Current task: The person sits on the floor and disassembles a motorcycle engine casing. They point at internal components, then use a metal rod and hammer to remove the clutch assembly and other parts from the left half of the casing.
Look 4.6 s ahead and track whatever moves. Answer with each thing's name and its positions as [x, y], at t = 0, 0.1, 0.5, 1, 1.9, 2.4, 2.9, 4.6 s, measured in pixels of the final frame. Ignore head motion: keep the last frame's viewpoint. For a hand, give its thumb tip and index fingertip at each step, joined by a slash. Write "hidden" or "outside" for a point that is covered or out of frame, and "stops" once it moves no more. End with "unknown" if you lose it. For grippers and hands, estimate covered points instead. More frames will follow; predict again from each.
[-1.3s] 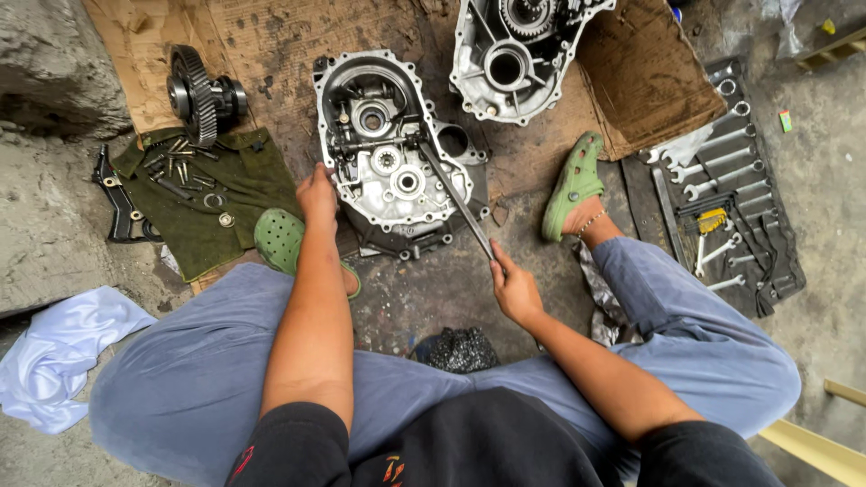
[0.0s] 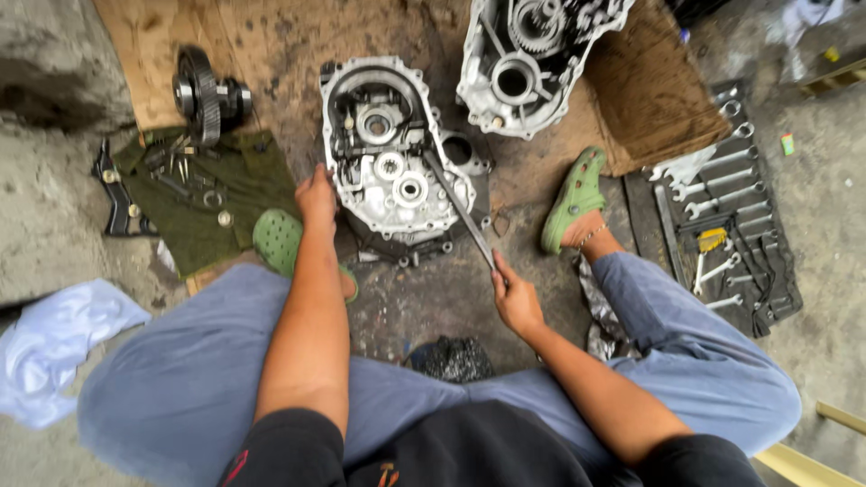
long flat metal rod: [460, 211] [459, 213] [442, 184] [455, 208] [451, 206] [520, 158] [757, 174] hidden
left hand: [319, 156]/[335, 167] [322, 157]/[339, 166] [307, 158]/[325, 169] [325, 157]/[340, 164] [322, 157]/[337, 168] [309, 152]/[328, 160] [290, 167]/[303, 173] [129, 81]/[138, 72]
right hand: [494, 271]/[496, 248] [493, 276]/[495, 254] [466, 252]/[470, 230] [503, 264]/[502, 241] [492, 264]/[492, 243] [589, 222]/[587, 189] [719, 286]/[731, 277] unknown

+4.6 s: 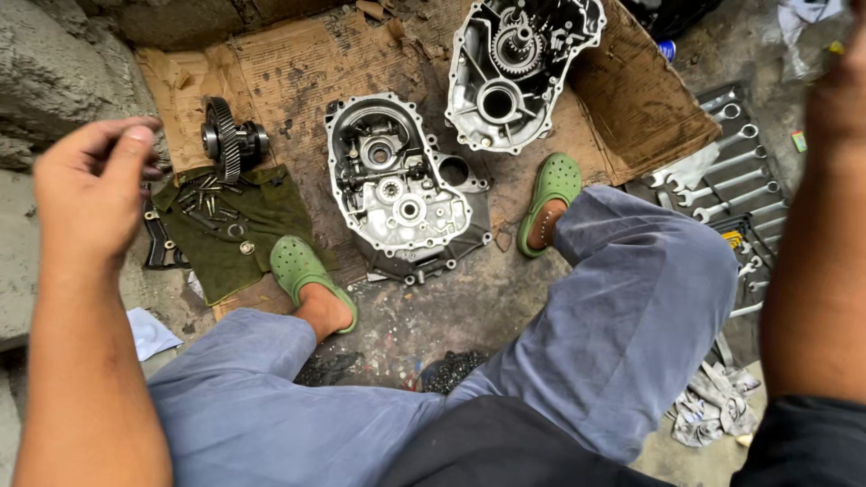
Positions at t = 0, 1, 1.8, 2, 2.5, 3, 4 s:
silver engine casing half with dark base flange: [399, 184] [399, 184] [399, 184] [399, 184] [399, 184] [402, 193] [354, 181]
left hand: [151, 136]/[158, 128] [182, 131]/[178, 122] [202, 117]/[200, 113] [214, 126]/[209, 122] [300, 145]/[287, 158] [343, 137]/[323, 139] [299, 131]/[278, 87]

